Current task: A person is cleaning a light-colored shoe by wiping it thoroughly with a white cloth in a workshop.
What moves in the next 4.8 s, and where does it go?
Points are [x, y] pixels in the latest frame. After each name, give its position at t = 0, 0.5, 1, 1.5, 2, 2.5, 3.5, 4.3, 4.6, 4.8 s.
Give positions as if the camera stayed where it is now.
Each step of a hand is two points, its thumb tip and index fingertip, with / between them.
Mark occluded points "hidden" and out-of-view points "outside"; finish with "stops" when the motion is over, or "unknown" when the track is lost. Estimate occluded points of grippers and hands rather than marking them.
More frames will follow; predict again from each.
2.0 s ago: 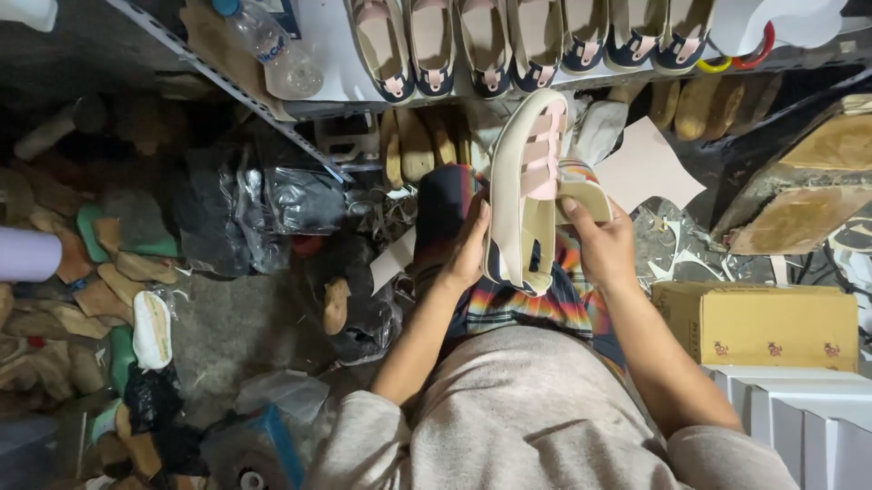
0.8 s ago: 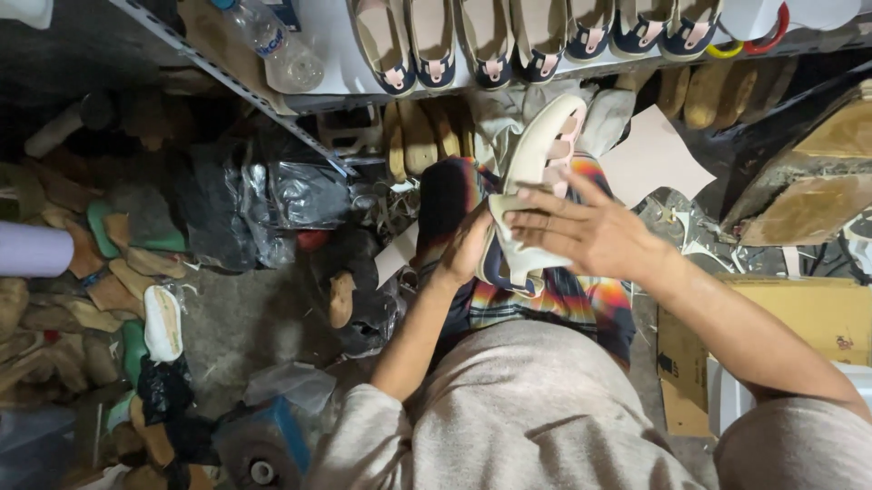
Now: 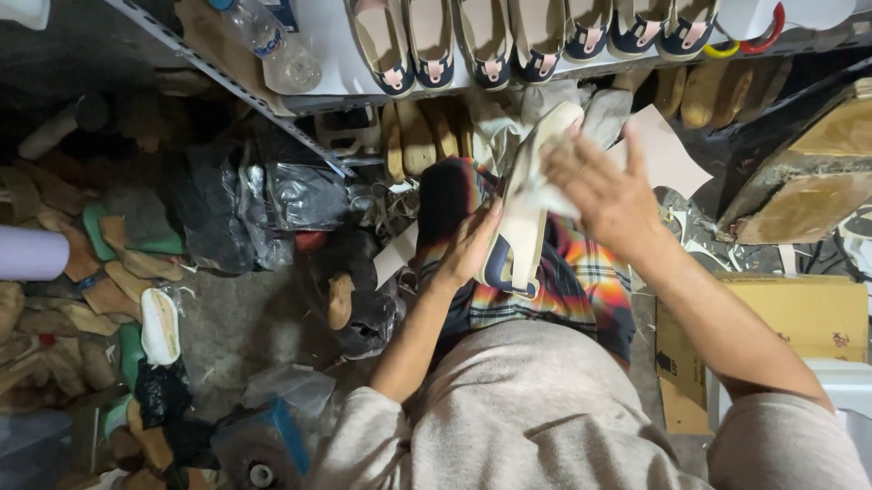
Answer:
white and beige wiping cloth: [549, 177] [554, 168] [568, 150] [558, 156] [602, 121] [575, 140] [536, 188] [586, 125] [597, 120] [572, 131]
left hand: [499, 208]/[512, 196] [510, 210]/[518, 191] [510, 216]/[524, 202] [523, 213]/[539, 206] [519, 224]/[532, 205] [511, 223]/[511, 197] [507, 212]/[518, 190] [508, 220]/[523, 200] [514, 218]/[525, 193] [506, 218]/[511, 190]
right hand: [553, 215]/[543, 169] [545, 199]/[542, 158] [572, 169]/[566, 133] [551, 181]/[551, 147] [598, 136]/[593, 122] [578, 162]/[573, 132] [541, 224]/[528, 178] [586, 148]/[578, 121] [588, 141]/[583, 112] [576, 157]/[572, 124]

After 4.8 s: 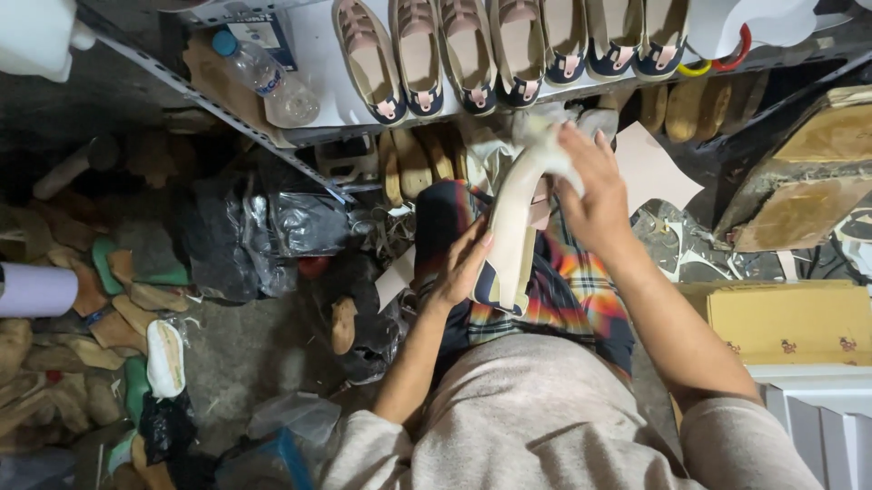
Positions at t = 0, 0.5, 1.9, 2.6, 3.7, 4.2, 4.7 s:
cream, pink and navy shoe: [516, 220] [510, 219] [492, 206] [487, 206] [488, 204] [486, 203] [492, 196]
white and beige wiping cloth: [553, 150] [550, 148] [524, 184] [525, 181] [540, 157] [518, 217] [530, 184]
left hand: [496, 233]/[500, 207] [484, 231]/[493, 206] [394, 239]/[424, 223] [401, 258]/[441, 242] [399, 271]/[454, 256] [446, 226]/[510, 212] [440, 229]/[509, 215]
right hand: [559, 173]/[552, 143] [556, 167]/[548, 142] [537, 228]/[524, 175] [532, 221]/[525, 172] [549, 197]/[543, 150] [530, 254]/[506, 210] [533, 225]/[527, 171]

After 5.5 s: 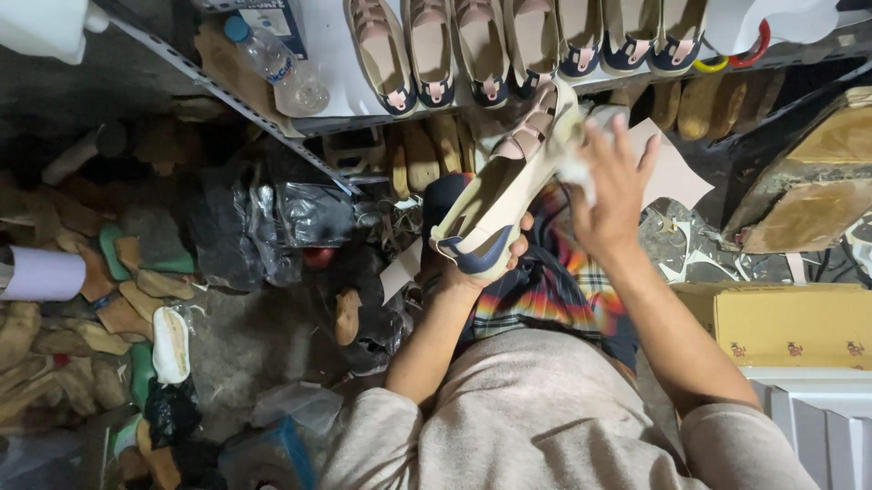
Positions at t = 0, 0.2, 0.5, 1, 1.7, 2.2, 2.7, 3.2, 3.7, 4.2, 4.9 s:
cream, pink and navy shoe: [504, 184] [510, 187] [502, 184] [510, 181] [518, 161] [504, 157] [489, 156] [476, 149] [476, 162] [472, 170] [474, 169]
white and beige wiping cloth: [571, 147] [579, 138] [546, 161] [541, 158] [514, 195] [521, 215] [538, 200] [560, 186] [589, 166] [564, 167] [595, 155]
left hand: [461, 211]/[514, 206] [463, 212]/[520, 206] [453, 207]/[511, 194] [465, 192]/[518, 180] [467, 174]/[513, 162] [461, 168]/[504, 156] [458, 170]/[497, 158] [451, 160]/[471, 144] [502, 179]/[488, 151] [511, 187]/[490, 164] [475, 181]/[485, 166]
right hand: [569, 177]/[571, 139] [582, 161]/[578, 124] [546, 200]/[546, 152] [540, 189]/[539, 154] [518, 225]/[507, 189] [530, 239]/[511, 209] [539, 221]/[528, 186] [554, 215]/[549, 181] [580, 193]/[585, 155] [560, 195]/[568, 154] [590, 181]/[592, 148]

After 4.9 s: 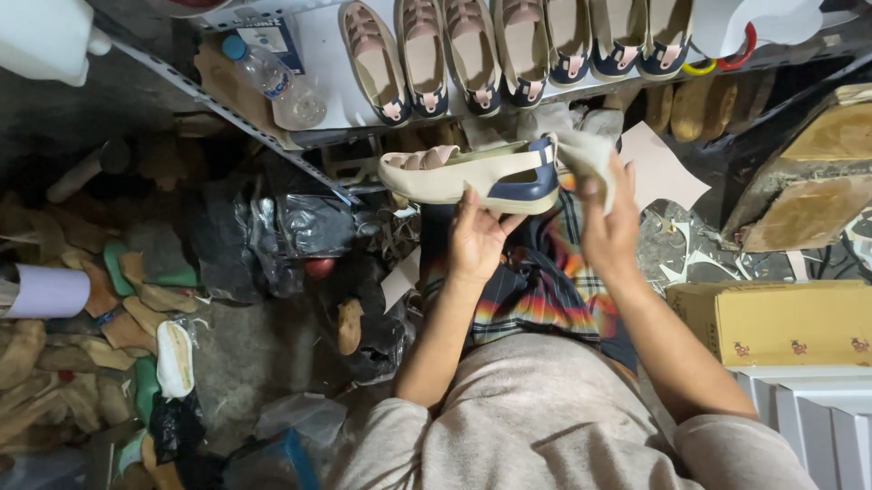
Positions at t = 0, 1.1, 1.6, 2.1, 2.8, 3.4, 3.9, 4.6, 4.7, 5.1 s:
cream, pink and navy shoe: [470, 177] [474, 163] [456, 148] [449, 145] [459, 145] [466, 153] [468, 154] [489, 148] [487, 148] [497, 147]
white and beige wiping cloth: [587, 161] [588, 150] [552, 164] [556, 159] [528, 179] [593, 128] [624, 113] [629, 120] [619, 136] [604, 126]
left hand: [471, 189]/[480, 174] [458, 176]/[486, 163] [454, 164]/[471, 151] [479, 161]/[468, 138] [482, 166]/[486, 157] [490, 174]/[485, 148] [486, 176]/[482, 150] [507, 174]/[491, 147] [505, 170]/[489, 141] [503, 171]/[499, 150]
right hand: [584, 186]/[585, 154] [611, 169]/[586, 144] [562, 193]/[543, 162] [560, 192]/[549, 152] [533, 212]/[528, 170] [586, 155]/[598, 108] [626, 130]/[608, 111] [628, 125]/[624, 125] [608, 143]/[613, 135] [595, 139]/[596, 127]

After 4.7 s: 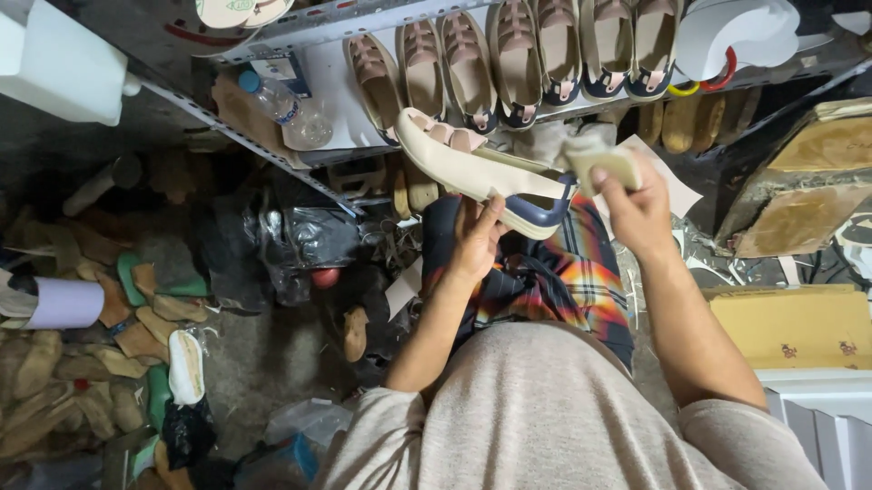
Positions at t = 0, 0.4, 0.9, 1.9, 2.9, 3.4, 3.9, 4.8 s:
cream, pink and navy shoe: [484, 173] [493, 171] [501, 163] [479, 167] [474, 169] [479, 165] [488, 167] [500, 170]
white and beige wiping cloth: [602, 165] [588, 159] [610, 157] [572, 183] [560, 185] [625, 184] [586, 195] [599, 183]
left hand: [500, 194]/[485, 166] [499, 194]/[496, 174] [487, 178]/[497, 169] [476, 182]/[482, 166] [501, 199]/[483, 165] [489, 193]/[480, 164] [492, 200]/[489, 174] [504, 196]/[503, 171]
right hand: [593, 172]/[597, 164] [579, 170]/[580, 159] [600, 163]/[602, 152] [556, 192]/[565, 182] [570, 201]/[566, 188] [617, 197]/[617, 189] [576, 210]/[588, 206] [583, 198]/[596, 196]

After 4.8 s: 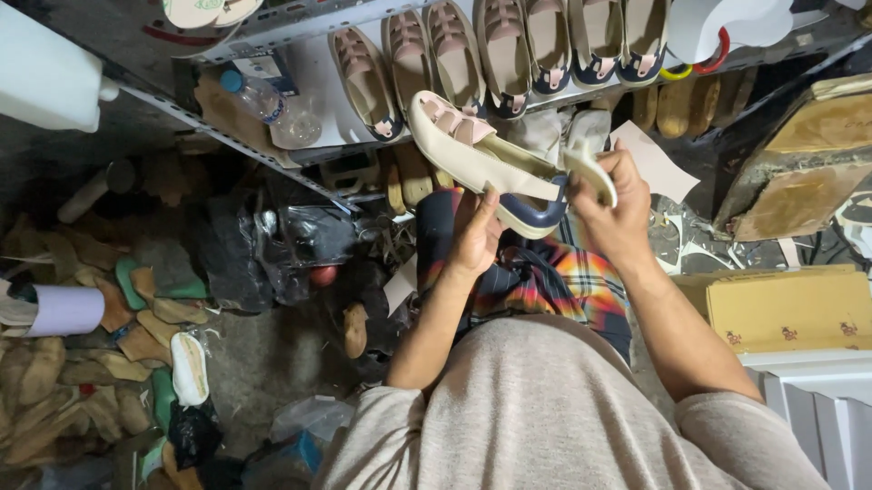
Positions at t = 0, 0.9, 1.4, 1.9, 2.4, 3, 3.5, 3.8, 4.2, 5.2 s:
cream, pink and navy shoe: [488, 163] [495, 165] [492, 168] [494, 170] [492, 166] [493, 161] [479, 155] [482, 159] [502, 164] [511, 182]
white and beige wiping cloth: [589, 173] [576, 170] [561, 173] [590, 174] [524, 197] [517, 201] [489, 212] [530, 186] [522, 206] [571, 162]
left hand: [493, 190]/[492, 165] [493, 189]/[501, 176] [482, 184]/[498, 174] [468, 173]/[500, 176] [464, 171]/[497, 175] [462, 168]/[497, 171] [451, 160]/[493, 157] [449, 166]/[490, 168] [465, 179]/[514, 178] [502, 198]/[521, 204]
right hand: [573, 189]/[586, 187] [569, 180]/[580, 184] [549, 182]/[561, 181] [576, 186]/[581, 178] [522, 210]/[518, 195] [520, 213]/[513, 200] [495, 230]/[491, 208] [535, 198]/[529, 187] [527, 209]/[515, 198] [562, 171]/[569, 164]

